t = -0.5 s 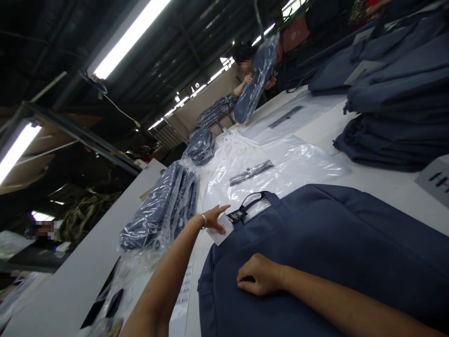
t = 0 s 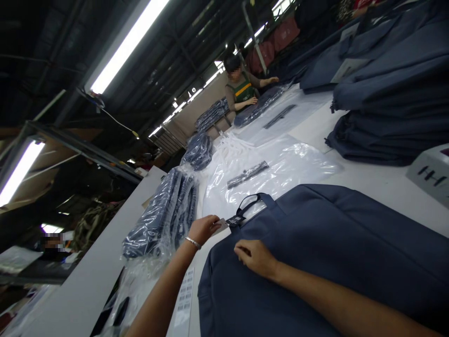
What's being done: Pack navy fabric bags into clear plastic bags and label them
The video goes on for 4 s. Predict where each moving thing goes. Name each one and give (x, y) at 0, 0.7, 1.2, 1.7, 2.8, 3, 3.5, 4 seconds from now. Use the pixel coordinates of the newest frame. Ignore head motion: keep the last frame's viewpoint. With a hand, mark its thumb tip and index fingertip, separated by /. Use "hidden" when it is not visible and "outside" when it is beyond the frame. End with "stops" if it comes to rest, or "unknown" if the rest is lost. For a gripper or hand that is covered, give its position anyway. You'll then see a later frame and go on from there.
navy fabric bag: (309, 264) (309, 264) (309, 264) (309, 264) (308, 272) (302, 278) (297, 284) (297, 284)
bunch of hang tags: (224, 224) (242, 247) (238, 246) (242, 256) (253, 250) (249, 254) (254, 256) (255, 255)
left hand: (221, 226)/(221, 224) (233, 225)/(232, 218) (224, 221)/(212, 208) (243, 258)/(229, 251) (259, 273)/(267, 263) (259, 280)/(270, 267) (265, 281)/(266, 268) (264, 282)/(263, 269)
right hand: (237, 251)/(236, 256) (247, 242)/(242, 231) (245, 245)/(243, 239) (242, 243)/(240, 241) (260, 250)/(257, 245) (280, 266)/(271, 261) (293, 272)/(278, 262) (265, 261)/(255, 250)

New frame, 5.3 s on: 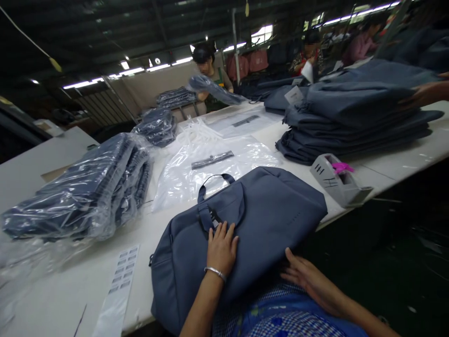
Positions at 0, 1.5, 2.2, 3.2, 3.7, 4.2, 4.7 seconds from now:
navy fabric bag: (240, 239) (233, 235) (237, 233) (238, 224) (236, 199) (228, 192) (228, 192)
right hand: (286, 248)/(278, 256) (251, 267)/(222, 261) (221, 176)/(225, 168) (236, 237)/(224, 231) unknown

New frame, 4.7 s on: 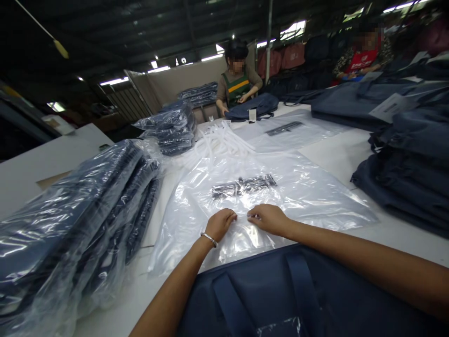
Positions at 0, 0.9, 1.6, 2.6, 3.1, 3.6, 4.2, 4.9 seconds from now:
left hand: (235, 215)/(235, 221) (182, 232)/(191, 224) (184, 218)/(186, 213) (176, 245)/(178, 227) (203, 224)/(208, 214) (179, 247)/(182, 228) (262, 234)/(266, 209) (152, 266)/(157, 252)
right hand: (249, 218)/(250, 218) (293, 196)/(288, 194) (253, 247)/(237, 230) (317, 221)/(306, 210) (290, 211)/(279, 201) (315, 216)/(307, 212) (290, 207)/(285, 206) (350, 224)/(343, 217)

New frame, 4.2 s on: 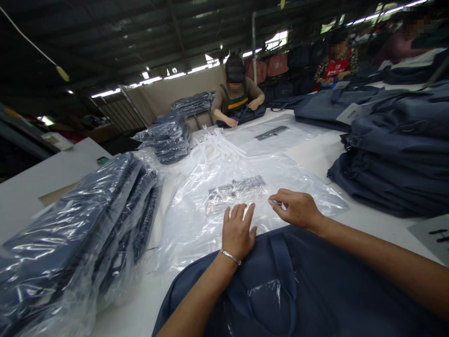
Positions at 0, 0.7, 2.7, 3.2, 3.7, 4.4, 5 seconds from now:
clear plastic bag: (237, 198) (239, 201) (242, 212) (241, 209) (244, 212) (254, 231) (269, 236)
left hand: (253, 226)/(254, 205) (160, 263)/(163, 251) unknown
right hand: (273, 202)/(270, 201) (324, 213)/(319, 208) (355, 233)/(346, 232) (352, 228)/(342, 218) (362, 229)/(347, 231) unknown

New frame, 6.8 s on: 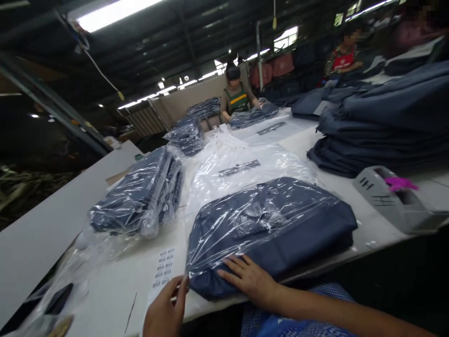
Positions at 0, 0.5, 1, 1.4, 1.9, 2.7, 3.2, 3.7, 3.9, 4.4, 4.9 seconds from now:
navy fabric bag: (268, 234) (240, 233) (244, 225) (245, 225) (241, 233) (236, 226) (224, 190) (222, 203) (227, 207) (229, 212) (258, 213)
clear plastic bag: (253, 199) (245, 199) (250, 193) (253, 194) (250, 201) (255, 196) (241, 175) (245, 181) (249, 187) (248, 194) (259, 202)
left hand: (194, 280)/(194, 278) (264, 242)/(270, 225) (330, 256)/(347, 233) (321, 245)/(336, 232) (312, 259)/(314, 231) (267, 243)/(281, 218) (250, 186)/(249, 172) (252, 206)/(258, 185) (257, 219)/(263, 195) (258, 227)/(267, 208) (273, 239)/(278, 222)
right hand: (238, 281)/(220, 272) (336, 225)/(323, 213) (337, 195)/(331, 190) (354, 219)/(348, 211) (355, 240)/(348, 239) (305, 253)/(291, 234) (285, 196)/(289, 193) (298, 216)/(291, 217) (317, 222)/(311, 219) (342, 215)/(332, 211) (292, 259)/(281, 258)

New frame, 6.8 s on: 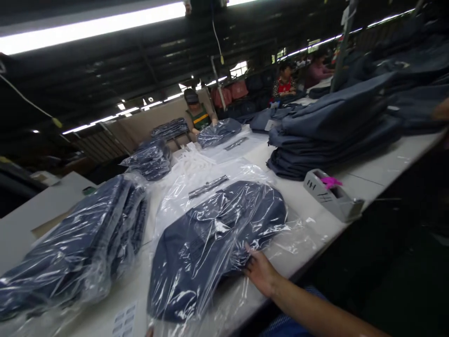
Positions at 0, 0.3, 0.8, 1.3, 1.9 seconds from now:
left hand: (201, 298)/(189, 275) (247, 256)/(256, 228) (245, 252)/(250, 227) (242, 246)/(244, 225) (244, 257)/(250, 243)
right hand: (245, 245)/(242, 246) (252, 252)/(250, 249) (272, 246)/(268, 249) (275, 250)/(269, 242) (308, 292)/(298, 295)

